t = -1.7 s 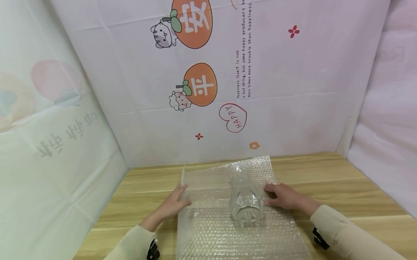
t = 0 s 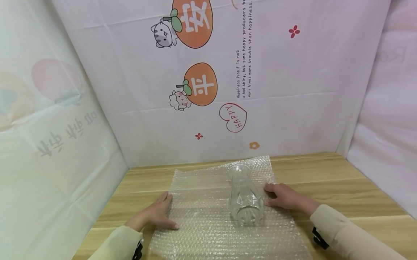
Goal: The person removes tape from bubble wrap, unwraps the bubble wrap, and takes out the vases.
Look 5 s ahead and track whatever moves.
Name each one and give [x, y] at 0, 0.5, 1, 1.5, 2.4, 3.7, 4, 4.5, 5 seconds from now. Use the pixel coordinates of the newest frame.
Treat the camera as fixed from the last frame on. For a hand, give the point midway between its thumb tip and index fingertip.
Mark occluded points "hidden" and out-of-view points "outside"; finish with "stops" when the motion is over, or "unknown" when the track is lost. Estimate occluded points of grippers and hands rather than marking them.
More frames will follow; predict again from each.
left hand: [179, 209] [179, 210] [179, 210] [179, 210] [180, 206] [222, 180] [232, 177] [239, 179] [244, 179]

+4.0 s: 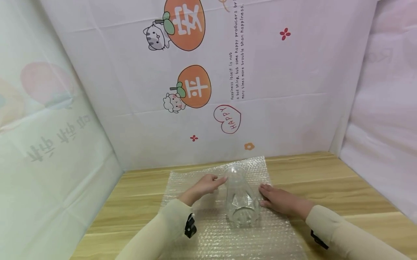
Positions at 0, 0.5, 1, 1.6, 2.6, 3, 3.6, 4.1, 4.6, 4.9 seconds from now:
left hand: [227, 179] [234, 180] [239, 180] [244, 181] [244, 180] [241, 178] [243, 179] [242, 179] [238, 175] [235, 174]

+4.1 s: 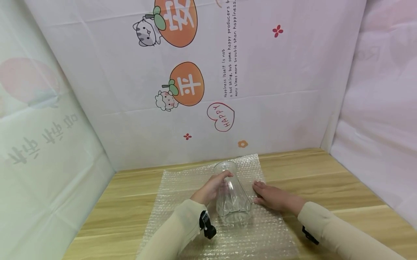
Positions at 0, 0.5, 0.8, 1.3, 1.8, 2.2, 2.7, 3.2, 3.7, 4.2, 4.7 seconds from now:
left hand: [236, 177] [232, 174] [229, 172] [219, 166] [212, 163] [206, 159] [198, 158] [189, 155] [180, 156] [168, 159] [152, 162]

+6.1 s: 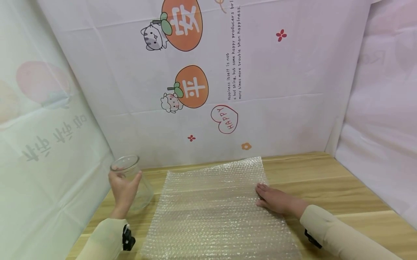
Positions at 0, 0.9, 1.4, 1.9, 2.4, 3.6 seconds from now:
left hand: [135, 171] [118, 176] [113, 177] [107, 178] stops

